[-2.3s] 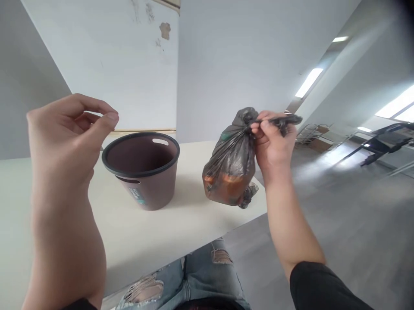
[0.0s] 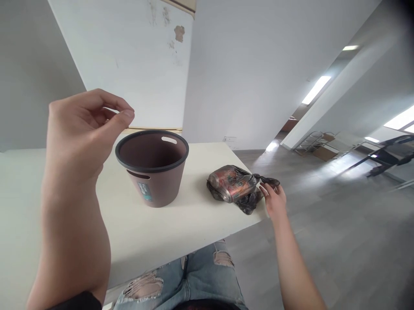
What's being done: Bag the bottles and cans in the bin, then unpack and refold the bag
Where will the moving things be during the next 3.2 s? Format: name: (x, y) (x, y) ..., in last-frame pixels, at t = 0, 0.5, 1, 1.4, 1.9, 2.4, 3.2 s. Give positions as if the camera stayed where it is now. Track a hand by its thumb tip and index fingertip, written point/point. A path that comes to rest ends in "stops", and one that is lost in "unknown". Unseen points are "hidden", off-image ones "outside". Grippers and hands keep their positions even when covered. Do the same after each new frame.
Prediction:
empty black bin liner: (249, 201) (259, 208) (255, 142) (179, 144) (166, 139) (159, 136) (127, 114)
right hand: (265, 184)/(271, 184) (271, 205)/(273, 206) (283, 154)/(282, 168) (186, 104)/(187, 109) unknown

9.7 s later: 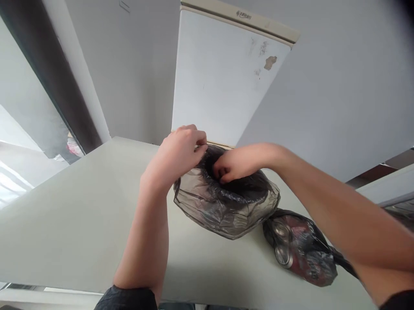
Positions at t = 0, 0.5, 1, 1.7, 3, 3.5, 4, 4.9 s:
empty black bin liner: (226, 196) (229, 191) (235, 190) (231, 186) (219, 187) (226, 189) (229, 187) (238, 181)
left hand: (202, 146)/(203, 154) (206, 141)/(204, 149) (201, 140)/(200, 146) (201, 143)/(199, 149) unknown
right hand: (227, 178)/(228, 178) (250, 178)/(251, 174) (248, 169)/(254, 171) (258, 148)/(256, 156) (250, 176)/(250, 176) (257, 173)/(251, 171) (265, 183)/(260, 169) (265, 170)/(260, 163)

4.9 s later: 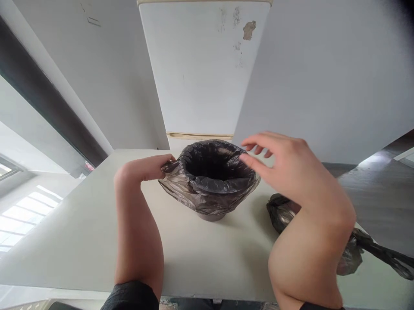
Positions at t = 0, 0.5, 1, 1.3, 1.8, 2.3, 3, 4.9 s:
black plastic bag of cans: (285, 215) (285, 215) (285, 215) (285, 215) (285, 215) (285, 215) (285, 215) (219, 184)
brown plastic waste bin: (215, 181) (216, 170) (231, 170) (245, 166) (266, 160) (287, 159) stops
empty black bin liner: (210, 176) (204, 171) (216, 160) (233, 154) (261, 147) (275, 149) (290, 148) (290, 148)
right hand: (245, 158)/(241, 150) (223, 186)/(214, 195) (239, 161)/(236, 165) (253, 157)/(242, 153) (266, 151)/(264, 143) (237, 160)/(233, 157) (245, 162)/(245, 162) (232, 193)/(228, 191)

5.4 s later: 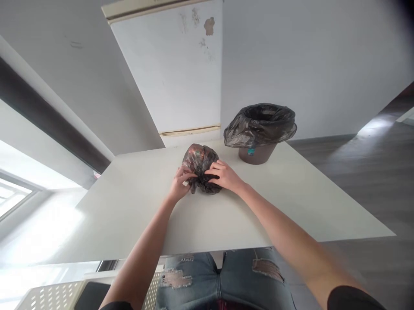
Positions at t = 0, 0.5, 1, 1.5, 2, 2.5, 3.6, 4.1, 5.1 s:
left hand: (191, 179)/(197, 177) (194, 182)/(197, 181) (176, 171)/(181, 171) (187, 174)/(189, 174) (175, 169)/(179, 172) (189, 174)/(187, 178) (172, 167)/(176, 174) (189, 176)/(188, 177) (185, 173)/(185, 175)
right hand: (208, 181)/(204, 175) (208, 179)/(206, 181) (220, 167)/(220, 168) (211, 173)/(210, 173) (220, 163)/(218, 167) (207, 180)/(207, 178) (214, 188)/(222, 190) (211, 176)/(207, 176) (209, 175)/(211, 177)

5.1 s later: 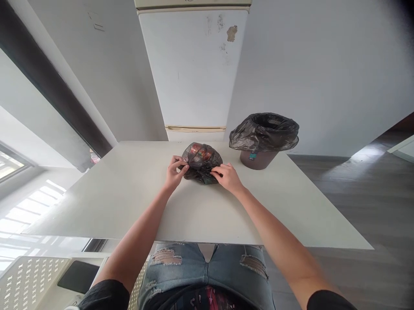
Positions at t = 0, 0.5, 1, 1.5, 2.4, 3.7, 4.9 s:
black plastic bag of cans: (202, 163) (201, 163) (203, 162) (199, 163) (196, 168) (201, 173) (206, 182)
clear water bottle with teal cap: hidden hidden hidden hidden (202, 176) (204, 174) (195, 169)
left hand: (189, 165)/(188, 167) (187, 165)/(187, 169) (185, 163)/(184, 169) (179, 159)/(179, 165) (166, 155)/(169, 161) (185, 166)/(184, 161) (175, 159)/(191, 169)
right hand: (211, 171)/(212, 174) (211, 170)/(211, 165) (223, 163)/(221, 166) (211, 175)/(210, 173) (210, 192)/(216, 198) (211, 179)/(205, 179) (221, 162)/(217, 161)

